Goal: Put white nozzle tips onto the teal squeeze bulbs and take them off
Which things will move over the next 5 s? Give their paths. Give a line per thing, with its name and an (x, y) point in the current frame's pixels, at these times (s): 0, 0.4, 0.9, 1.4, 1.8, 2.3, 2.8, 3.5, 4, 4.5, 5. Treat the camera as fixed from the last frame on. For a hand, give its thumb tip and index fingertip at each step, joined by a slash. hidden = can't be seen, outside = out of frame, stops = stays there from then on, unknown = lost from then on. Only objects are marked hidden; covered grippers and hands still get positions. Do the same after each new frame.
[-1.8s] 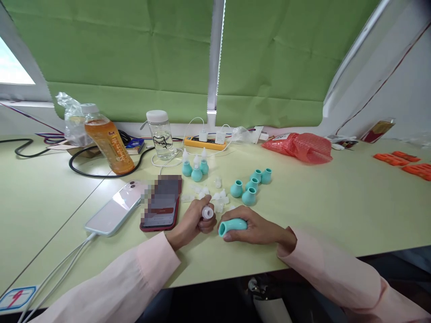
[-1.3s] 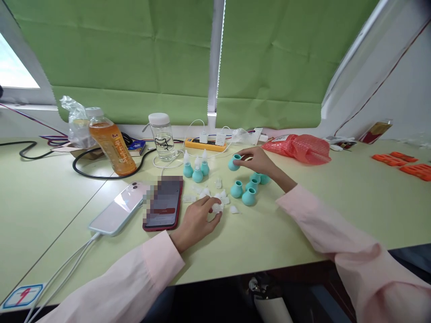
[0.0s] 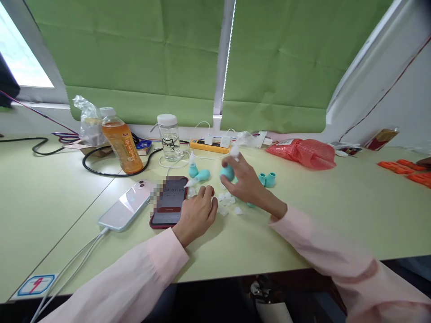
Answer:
teal squeeze bulb: (228, 172) (232, 216) (242, 220) (237, 210) (237, 212) (238, 214) (240, 209) (241, 205) (240, 205) (240, 207) (236, 221)
white nozzle tip: (235, 151) (219, 209) (212, 195) hidden hidden hidden hidden hidden hidden hidden hidden
left hand: (216, 199)/(212, 197) (219, 195)/(211, 211) (215, 189)/(209, 205) (216, 201)/(222, 192) (220, 205)/(223, 207) (219, 205)/(217, 207) (215, 199)/(215, 200) (211, 196)/(213, 197) (212, 196)/(214, 194) (213, 194)/(218, 197) (224, 202)/(213, 220)
right hand: (225, 177)/(221, 170) (237, 230)/(228, 230) (239, 227)/(231, 228) (229, 215)/(225, 200) (231, 216)/(225, 203) (232, 216)/(225, 205) (233, 210)/(230, 209) (234, 212)/(227, 201) (231, 211)/(229, 200) (229, 212)/(227, 202) (222, 232)/(230, 223)

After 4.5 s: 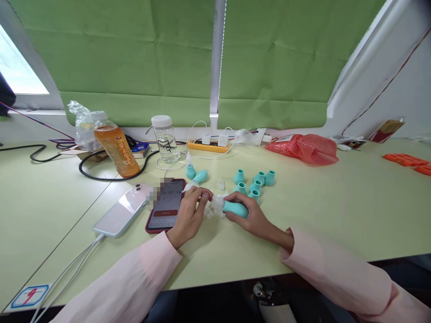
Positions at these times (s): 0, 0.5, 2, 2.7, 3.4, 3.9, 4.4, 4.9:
teal squeeze bulb: (236, 209) (231, 225) (223, 172) stops
teal squeeze bulb: (201, 177) (201, 177) (200, 179) (224, 173) (233, 218) (227, 208) (227, 208) (227, 211)
white nozzle tip: (189, 187) (189, 187) (187, 187) (195, 169) (199, 196) hidden hidden hidden
left hand: (209, 196)/(215, 199) (220, 204)/(210, 223) (221, 218)/(222, 210) (208, 197)/(209, 207) (203, 187)/(199, 204) (213, 200)/(215, 194) (214, 198)/(216, 203) (212, 203)/(216, 205)
right hand: (226, 214)/(224, 203) (219, 235)/(228, 226) (204, 182)/(195, 178) (213, 178)/(212, 170) (225, 205)/(222, 208) (224, 196)/(219, 199) (222, 201)/(220, 200) (222, 202)/(222, 205)

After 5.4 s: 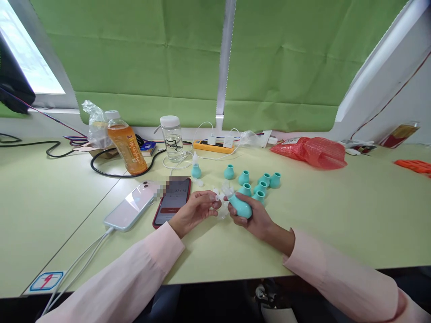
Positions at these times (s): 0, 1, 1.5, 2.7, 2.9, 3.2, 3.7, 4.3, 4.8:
teal squeeze bulb: (241, 207) (234, 223) (252, 161) (241, 168) stops
teal squeeze bulb: (196, 171) (196, 171) (196, 171) (211, 141) (242, 173) (233, 229) (236, 231) (233, 215) (239, 210)
white nozzle tip: (195, 159) (195, 159) (195, 159) (217, 121) (234, 151) (224, 171) (208, 199) hidden hidden
left hand: (219, 198)/(219, 203) (223, 202)/(209, 219) (225, 215)/(226, 207) (226, 216)/(232, 202) (215, 201)/(220, 199) (226, 205)/(218, 218) (212, 183)/(211, 202) (217, 200)/(223, 192) (223, 208)/(228, 201)
right hand: (235, 193)/(231, 202) (224, 229)/(226, 229) (244, 162)/(241, 157) (206, 149)/(208, 135) (240, 173)/(230, 169) (234, 232)/(221, 234) (233, 236)/(215, 237) (223, 221)/(222, 204) (227, 211)/(227, 201)

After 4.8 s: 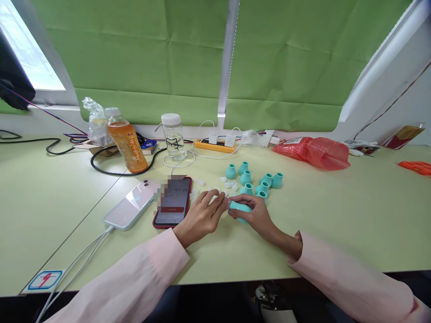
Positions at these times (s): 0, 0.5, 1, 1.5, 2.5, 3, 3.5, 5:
teal squeeze bulb: (240, 211) (240, 210) (240, 209) (240, 213) (236, 220) (238, 228) (242, 226) (212, 176)
left hand: (224, 208)/(229, 202) (221, 207)/(225, 205) (220, 208)/(222, 206) (223, 207)/(231, 199) (226, 208)/(221, 213) (235, 215)/(221, 235) (231, 213)/(213, 236) (220, 209)/(227, 201)
right hand: (229, 212)/(229, 202) (232, 211)/(229, 202) (231, 211)/(229, 203) (227, 212)/(230, 207) (222, 226)/(228, 220) (225, 241)/(224, 239) (236, 252)/(243, 241) (232, 206)/(223, 200)

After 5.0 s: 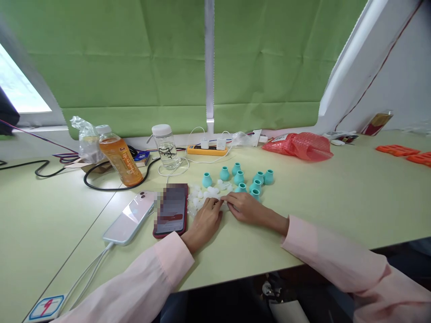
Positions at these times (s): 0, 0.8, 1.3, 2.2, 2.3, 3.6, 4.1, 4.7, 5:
left hand: (218, 211)/(224, 203) (208, 207)/(212, 210) (207, 212)/(209, 211) (211, 210)/(210, 209) (213, 208)/(212, 207) (219, 214)/(223, 212) (221, 211)/(222, 212) stops
right hand: (229, 207)/(220, 203) (227, 220)/(223, 217) (227, 221)/(223, 217) (226, 218)/(223, 215) stops

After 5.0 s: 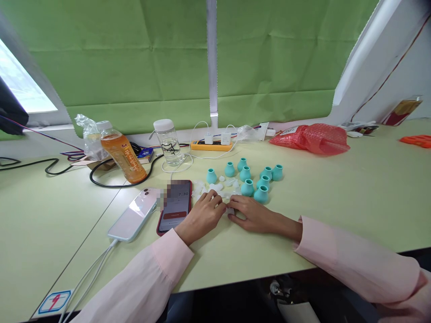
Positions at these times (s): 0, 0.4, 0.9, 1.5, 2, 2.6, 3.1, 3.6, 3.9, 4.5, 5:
teal squeeze bulb: (247, 188) (247, 188) (247, 188) (247, 188) (247, 188) (247, 188) (247, 188) (246, 189) (242, 189) (236, 209) (241, 210)
translucent nozzle connector: (230, 211) (230, 211) (229, 211) (228, 210) (227, 210) (228, 209) (224, 209) (226, 210) (221, 206) (215, 193) (226, 204)
left hand: (223, 208)/(224, 211) (226, 211)/(230, 211) (225, 211)/(228, 212) (226, 215)/(229, 211) (225, 214)/(229, 211) (225, 214)/(228, 208) (220, 214)/(228, 206) (219, 214)/(226, 211) (220, 208)/(225, 201) (217, 194)/(218, 188) (226, 200)/(226, 201)
right hand: (230, 215)/(227, 213) (231, 216)/(229, 215) (230, 216)/(228, 214) (229, 215)/(223, 205) (228, 214)/(222, 203) (229, 214)/(222, 203) (231, 210)/(226, 203) (240, 195)/(237, 179) (241, 193)/(237, 182) (229, 219)/(225, 206) (238, 215)/(231, 210)

